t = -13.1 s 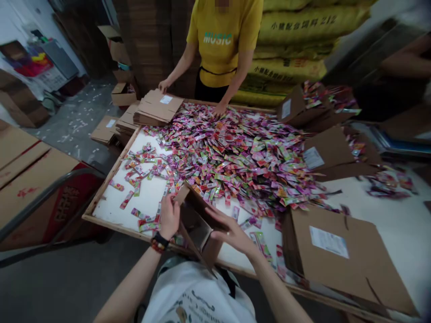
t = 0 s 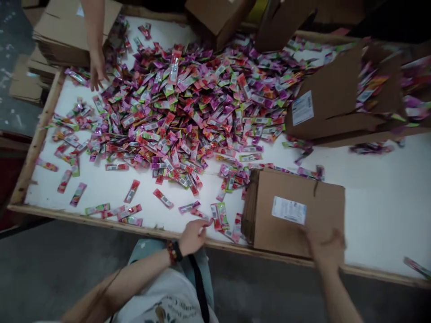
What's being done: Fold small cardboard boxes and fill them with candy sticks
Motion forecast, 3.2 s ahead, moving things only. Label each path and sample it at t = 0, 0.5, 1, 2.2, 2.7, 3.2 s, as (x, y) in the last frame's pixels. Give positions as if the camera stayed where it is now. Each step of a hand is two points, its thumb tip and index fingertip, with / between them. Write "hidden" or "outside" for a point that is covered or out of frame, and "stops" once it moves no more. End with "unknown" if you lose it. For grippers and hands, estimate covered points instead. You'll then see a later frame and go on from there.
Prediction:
small brown cardboard box with white label: hidden (301, 218) (190, 225) (42, 202) (48, 203) (36, 194)
left hand: (205, 230)/(213, 225) (287, 248)/(275, 219) (87, 227)/(86, 214) outside (15, 184)/(37, 182) outside

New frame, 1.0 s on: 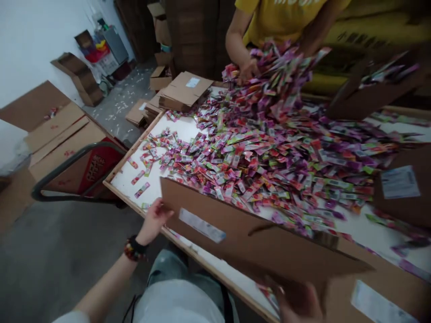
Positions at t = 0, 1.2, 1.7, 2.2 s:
small brown cardboard box with white label: (259, 247) (151, 184) (147, 186) (147, 178)
left hand: (176, 212)/(172, 203) (122, 170)/(128, 167) (140, 168)/(146, 171) (136, 154)/(137, 145)
right hand: (259, 263)/(274, 259) (174, 201)/(194, 192) (160, 188)/(177, 180) (137, 206)/(147, 180)

